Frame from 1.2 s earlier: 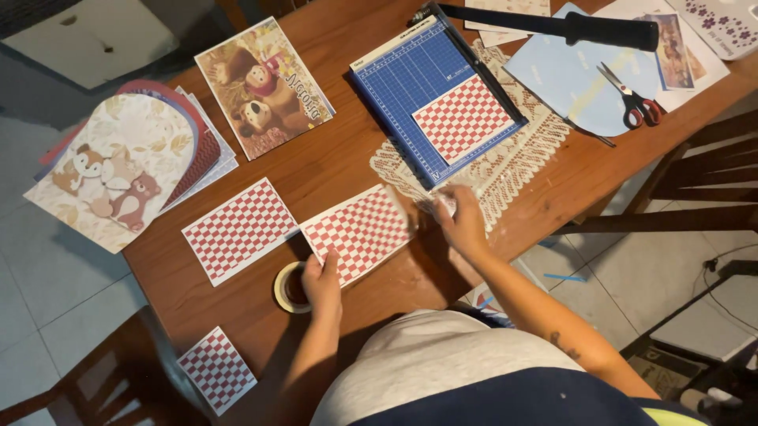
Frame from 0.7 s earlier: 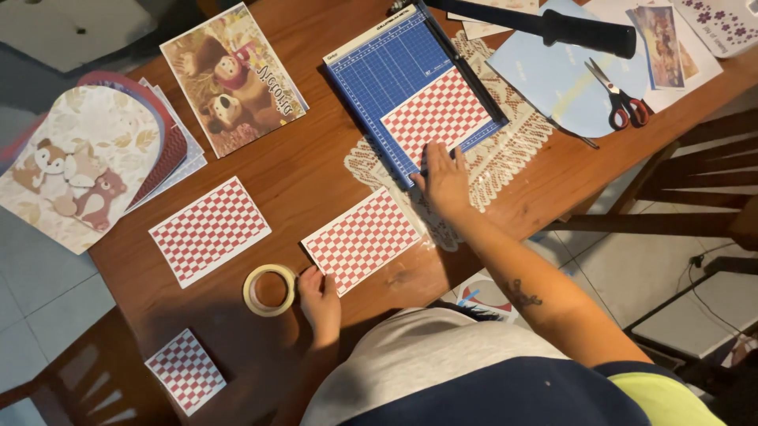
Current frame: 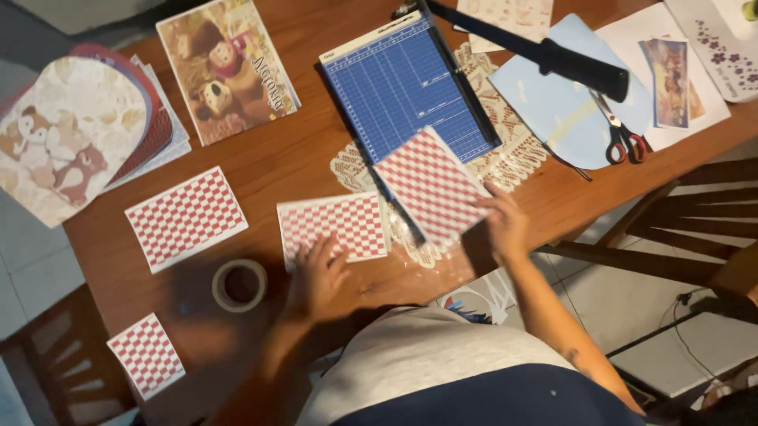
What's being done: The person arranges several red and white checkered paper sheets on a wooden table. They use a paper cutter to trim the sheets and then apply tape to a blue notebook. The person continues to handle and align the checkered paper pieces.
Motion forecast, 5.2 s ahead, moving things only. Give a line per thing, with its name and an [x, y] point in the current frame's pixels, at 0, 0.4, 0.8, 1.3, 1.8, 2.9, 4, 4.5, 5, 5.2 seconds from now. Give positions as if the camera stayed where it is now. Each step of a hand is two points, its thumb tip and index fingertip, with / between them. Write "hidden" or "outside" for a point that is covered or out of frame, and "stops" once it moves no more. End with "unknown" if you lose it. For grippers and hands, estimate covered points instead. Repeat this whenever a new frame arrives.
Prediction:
red and white checkered sheet: [333, 230] [324, 213] [322, 210] [319, 211] [319, 210] [320, 211] [319, 196] stops
red and white checkered sheet: [432, 186] [453, 242] [451, 247] [442, 252] [398, 260] [400, 264] [381, 266] stops
left hand: [348, 272]/[347, 252] [347, 259]/[350, 237] [342, 261]/[346, 241] [345, 270]/[348, 251] [342, 272]/[346, 253] [340, 271]/[343, 257] [329, 256]/[335, 246] stops
right hand: [482, 206]/[475, 202] [519, 249]/[502, 246] [441, 234]/[465, 205] [439, 229]/[444, 209] [393, 228]/[394, 218] [395, 230]/[396, 222] [384, 226]/[388, 225] stops

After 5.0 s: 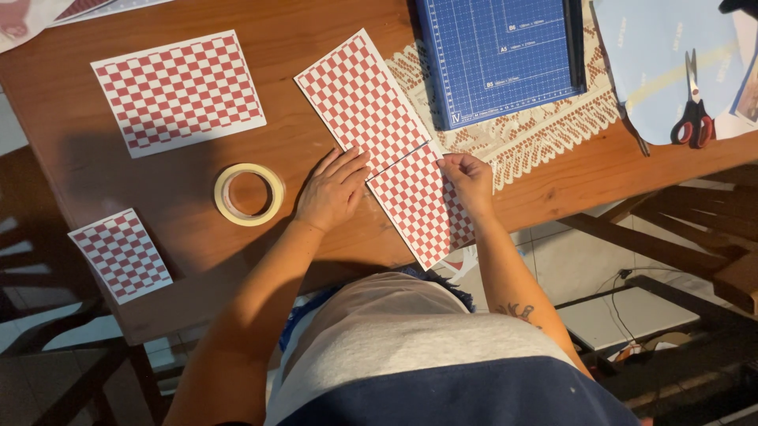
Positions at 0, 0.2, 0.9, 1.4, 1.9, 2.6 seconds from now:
red and white checkered sheet: [362, 104] [362, 104] [364, 103] [368, 98] [351, 127] [363, 218]
red and white checkered sheet: [426, 205] [426, 205] [428, 205] [422, 199] [454, 211] [481, 164]
left hand: [363, 181]/[370, 170] [365, 182]/[370, 170] [371, 182]/[371, 169] [371, 182]/[371, 160] [376, 182]/[380, 148] [364, 229]/[348, 193]
right hand: [434, 158]/[437, 158] [433, 158]/[435, 158] [436, 158]/[438, 158] [455, 160]/[454, 160] [488, 179]/[492, 172] [413, 169]/[418, 174]

